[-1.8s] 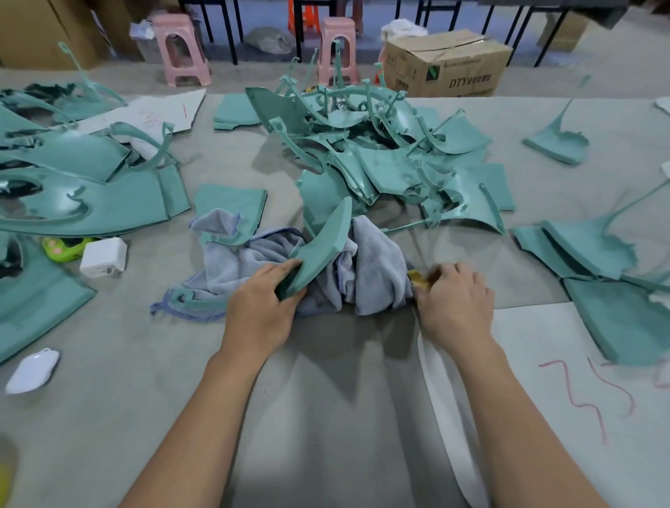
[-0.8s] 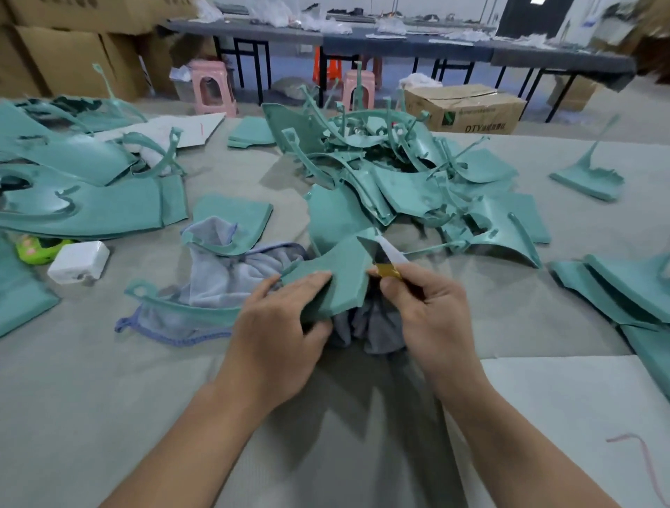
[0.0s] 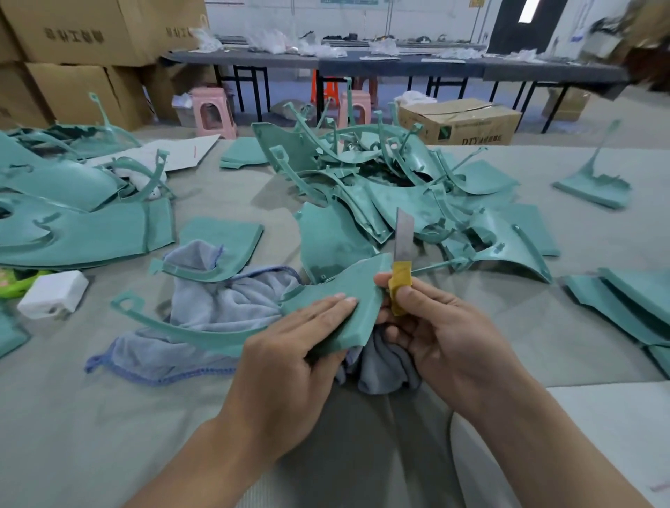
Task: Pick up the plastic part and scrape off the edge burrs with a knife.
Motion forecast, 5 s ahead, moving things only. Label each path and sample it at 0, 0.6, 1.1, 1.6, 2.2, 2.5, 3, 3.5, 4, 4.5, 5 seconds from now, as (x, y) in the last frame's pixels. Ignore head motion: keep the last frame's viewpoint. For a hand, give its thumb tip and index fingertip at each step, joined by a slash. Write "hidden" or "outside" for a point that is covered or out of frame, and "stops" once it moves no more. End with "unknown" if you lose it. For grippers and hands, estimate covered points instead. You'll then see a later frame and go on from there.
teal plastic part with long curved arm: (340, 302) (329, 303) (329, 302) (323, 295) (329, 292) (326, 295) (333, 297) (330, 301) (363, 337) (364, 292) (324, 291)
knife with yellow handle: (401, 270) (402, 278) (409, 266) (374, 289) (402, 290) (365, 306) (403, 297) (370, 304) (430, 292) (439, 265) (372, 296)
left hand: (343, 341)/(351, 295) (357, 352)/(359, 316) (323, 321)/(328, 277) (321, 306)/(307, 287) (324, 306)/(316, 298) (322, 307)/(313, 297) (325, 311)/(321, 301) (323, 312)/(319, 289) (318, 354)/(357, 316) (272, 349)/(324, 275) (319, 349)/(333, 280)
right hand: (395, 291)/(371, 283) (395, 300)/(372, 295) (405, 290)/(387, 302) (380, 305)/(376, 338) (397, 302)/(388, 323) (367, 319)/(375, 355) (399, 310)/(394, 350) (368, 327)/(370, 366) (417, 292)/(393, 308) (427, 283)/(414, 277) (369, 316)/(350, 306)

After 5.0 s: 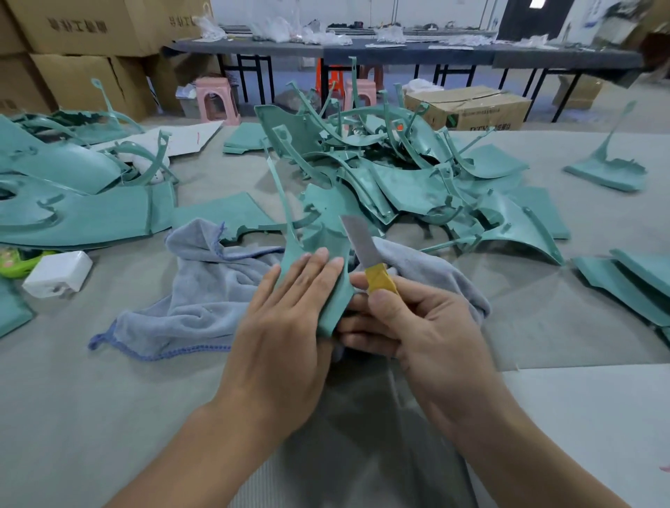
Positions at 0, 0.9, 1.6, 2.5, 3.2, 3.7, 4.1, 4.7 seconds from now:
teal plastic part with long curved arm: (327, 267) (311, 274) (312, 270) (310, 268) (296, 254) (374, 304) (372, 304) (379, 290)
knife with yellow handle: (376, 271) (365, 285) (386, 274) (345, 308) (396, 264) (430, 242) (434, 244) (444, 236)
left hand: (322, 325)/(336, 257) (305, 303)/(315, 257) (307, 300)/(316, 255) (304, 303)/(320, 260) (289, 276)/(301, 233) (350, 326)/(392, 297) (361, 342)/(407, 320) (333, 319)/(383, 274)
right hand: (372, 291)/(353, 282) (369, 295)/(372, 332) (384, 282)/(386, 327) (350, 315)/(358, 354) (399, 272)/(384, 314) (428, 261)/(391, 266) (434, 258)/(398, 262) (440, 250)/(436, 296)

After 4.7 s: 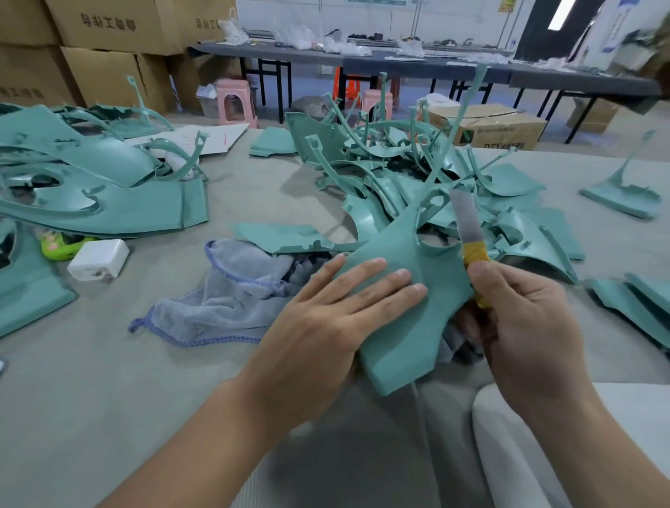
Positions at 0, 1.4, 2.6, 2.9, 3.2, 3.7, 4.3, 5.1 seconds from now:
teal plastic part with long curved arm: (408, 293) (346, 273) (306, 273) (304, 281) (301, 284) (291, 282) (297, 292) (299, 290)
knife with yellow handle: (473, 247) (458, 255) (389, 266) (376, 279) (395, 276) (385, 293) (448, 273) (400, 305)
left hand: (362, 317)/(413, 279) (346, 280)/(356, 274) (276, 294)/(283, 271) (272, 297)/(286, 276) (276, 296)/(284, 279) (271, 304)/(265, 278) (270, 292)/(276, 283) (261, 297)/(274, 282)
right hand: (469, 260)/(461, 302) (456, 267)/(464, 307) (398, 278)/(392, 317) (380, 284)/(374, 320) (400, 284)/(418, 332) (387, 301)/(399, 338) (445, 270)/(464, 310) (400, 304)/(423, 343)

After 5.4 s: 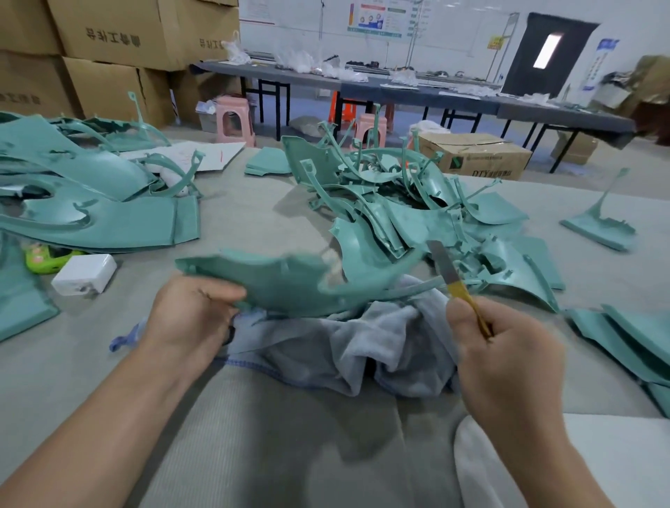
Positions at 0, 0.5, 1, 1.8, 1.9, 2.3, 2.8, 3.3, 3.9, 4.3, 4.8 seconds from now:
teal plastic part with long curved arm: (285, 285) (315, 291) (250, 226) (292, 285) (294, 284) (264, 273) (242, 267) (268, 273) (267, 270) (272, 275) (263, 272)
knife with yellow handle: (455, 286) (438, 282) (416, 298) (371, 309) (339, 333) (378, 307) (383, 301) (395, 302) (289, 348) (308, 334) (399, 295)
left hand: (248, 295)/(266, 258) (275, 270)/(290, 283) (224, 255)/(238, 253) (262, 281)/(270, 271) (263, 279)/(277, 268) (234, 268)/(249, 250) (216, 262)/(235, 241) (232, 268)/(247, 254) (232, 269)/(246, 256) (235, 271)/(249, 256) (230, 266)/(248, 248)
right hand: (455, 296)/(476, 345) (434, 297)/(402, 315) (408, 304)/(390, 332) (371, 317)/(376, 356) (341, 344)/(358, 373) (371, 321)/(371, 361) (376, 314)/(372, 352) (390, 308)/(388, 348) (295, 360)/(323, 384) (310, 347)/(334, 380) (393, 299)/(386, 346)

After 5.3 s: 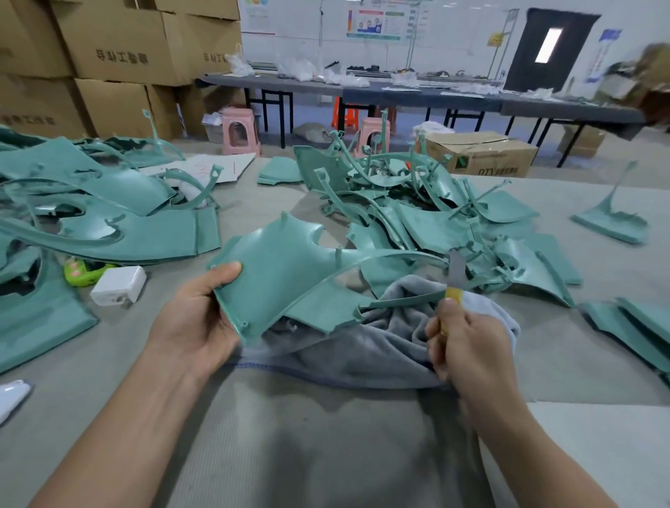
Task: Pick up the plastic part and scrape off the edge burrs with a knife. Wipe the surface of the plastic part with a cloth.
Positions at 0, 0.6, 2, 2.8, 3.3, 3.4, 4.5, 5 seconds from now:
teal plastic part with long curved arm: (274, 270) (278, 268) (245, 248) (312, 245) (293, 259) (294, 259) (261, 271) (354, 308)
knife with yellow handle: (453, 292) (539, 279) (525, 358) stops
grey-blue cloth: (382, 344) (382, 344) (436, 258) (418, 350) (393, 347) (397, 346) (393, 333) (424, 323)
left hand: (245, 271)/(265, 250) (251, 266)/(264, 245) (204, 248)/(221, 235) (309, 291)/(312, 260) (262, 270)/(301, 273) (260, 271)/(297, 271) (236, 272)/(242, 246) (346, 341)/(368, 294)
right hand: (449, 297)/(427, 337) (521, 283)/(503, 336) (444, 169)/(420, 179) (311, 339)/(310, 288) (282, 296)/(289, 247) (304, 281)/(299, 256) (354, 273)/(349, 259) (309, 223)/(361, 221)

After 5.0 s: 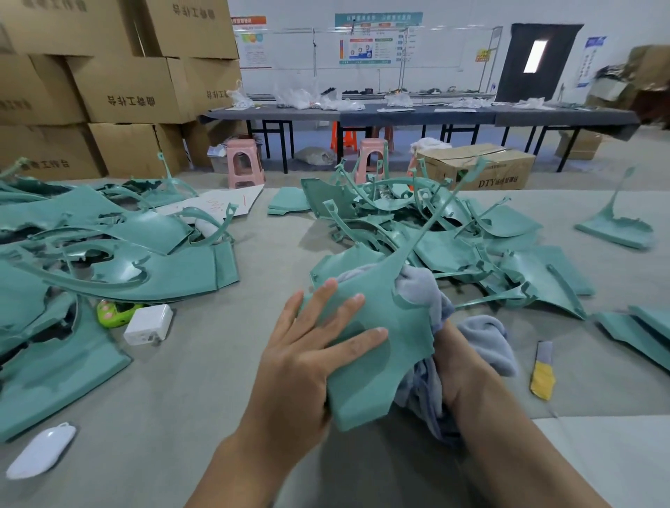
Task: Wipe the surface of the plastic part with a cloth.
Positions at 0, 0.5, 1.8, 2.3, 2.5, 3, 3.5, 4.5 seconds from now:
teal plastic part with long curved arm: (372, 335) (342, 331) (317, 292) (324, 287) (330, 292) (322, 295) (320, 327) (286, 321)
grey-blue cloth: (440, 346) (421, 343) (423, 372) (422, 371) (428, 370) (431, 372) (440, 364) (459, 383)
left hand: (366, 368)/(385, 322) (297, 318)/(301, 299) (271, 303)/(310, 312) (288, 297)/(320, 321) (297, 308)/(333, 316) (292, 304)/(330, 315) (300, 309)/(335, 309) (233, 305)/(265, 299)
right hand: (323, 256)/(371, 250) (395, 320)/(375, 324) (298, 353)/(283, 317) (308, 347)/(291, 327) (307, 335)/(300, 314) (313, 333)/(304, 321) (338, 303)/(336, 295) (351, 392)/(345, 385)

